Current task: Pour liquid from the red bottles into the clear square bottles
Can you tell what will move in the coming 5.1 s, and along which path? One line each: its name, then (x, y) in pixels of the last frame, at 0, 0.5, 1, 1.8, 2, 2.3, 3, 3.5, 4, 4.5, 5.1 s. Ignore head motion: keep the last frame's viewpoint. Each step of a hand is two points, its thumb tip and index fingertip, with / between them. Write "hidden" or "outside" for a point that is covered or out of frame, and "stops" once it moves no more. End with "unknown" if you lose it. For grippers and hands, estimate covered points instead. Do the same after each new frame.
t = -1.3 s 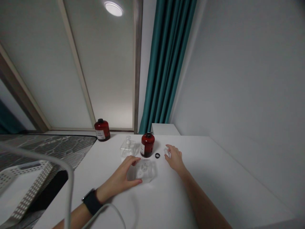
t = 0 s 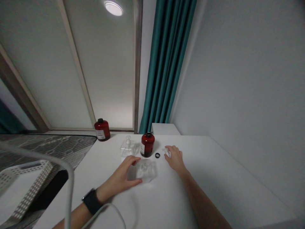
red bottle with white label: (147, 145) (147, 145) (147, 145) (147, 145) (147, 145) (154, 151) (159, 166) (158, 166) (158, 166) (156, 166) (158, 169)
clear square bottle: (146, 170) (146, 170) (145, 170) (137, 166) (136, 165) (137, 166) (140, 170) (140, 169) (140, 168) (138, 168) (140, 171)
left hand: (139, 178)/(141, 161) (138, 178)/(141, 161) (138, 177)/(141, 160) (132, 172)/(134, 155) (131, 171)/(133, 154) (132, 172)/(134, 155) (134, 177)/(138, 159) (139, 179)/(138, 158) (140, 175)/(137, 156) (138, 179)/(137, 156) (140, 183)/(140, 159)
right hand: (167, 154)/(165, 148) (168, 154)/(166, 148) (159, 156)/(156, 150) (146, 142)/(152, 131) (145, 144)/(149, 136) (153, 144)/(158, 139) (158, 163)/(163, 150) (155, 167)/(162, 150) (155, 166)/(160, 150) (153, 174)/(156, 152) (158, 180)/(153, 155)

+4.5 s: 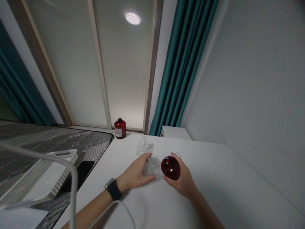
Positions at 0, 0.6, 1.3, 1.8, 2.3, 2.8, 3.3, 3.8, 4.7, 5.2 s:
red bottle with white label: (171, 168) (174, 171) (172, 175) stops
clear square bottle: (153, 167) (155, 171) (156, 173) (157, 175) (157, 176) (158, 178) stops
left hand: (154, 178)/(153, 156) (155, 182)/(155, 159) (156, 186)/(156, 164) (158, 187)/(155, 166) (157, 189)/(154, 169) (158, 191)/(155, 172) (159, 193)/(157, 172) (159, 193)/(157, 173) stops
right hand: (167, 175)/(171, 154) (172, 182)/(169, 157) (172, 188)/(165, 161) (174, 187)/(167, 161) (173, 188)/(166, 160) (175, 187)/(167, 160) (176, 190)/(166, 163) (176, 190)/(165, 163) (174, 189)/(164, 163) (174, 188)/(164, 163)

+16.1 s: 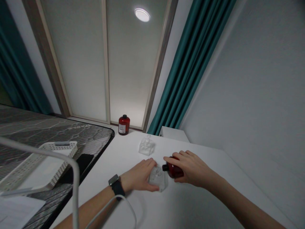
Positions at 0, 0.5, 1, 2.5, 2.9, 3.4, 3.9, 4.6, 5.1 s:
left hand: (157, 191)/(157, 172) (157, 191)/(157, 171) (157, 192)/(157, 171) (158, 191)/(158, 171) (158, 191)/(157, 170) (158, 191)/(158, 170) (159, 194)/(158, 171) (153, 187)/(154, 168) (153, 186)/(155, 169)

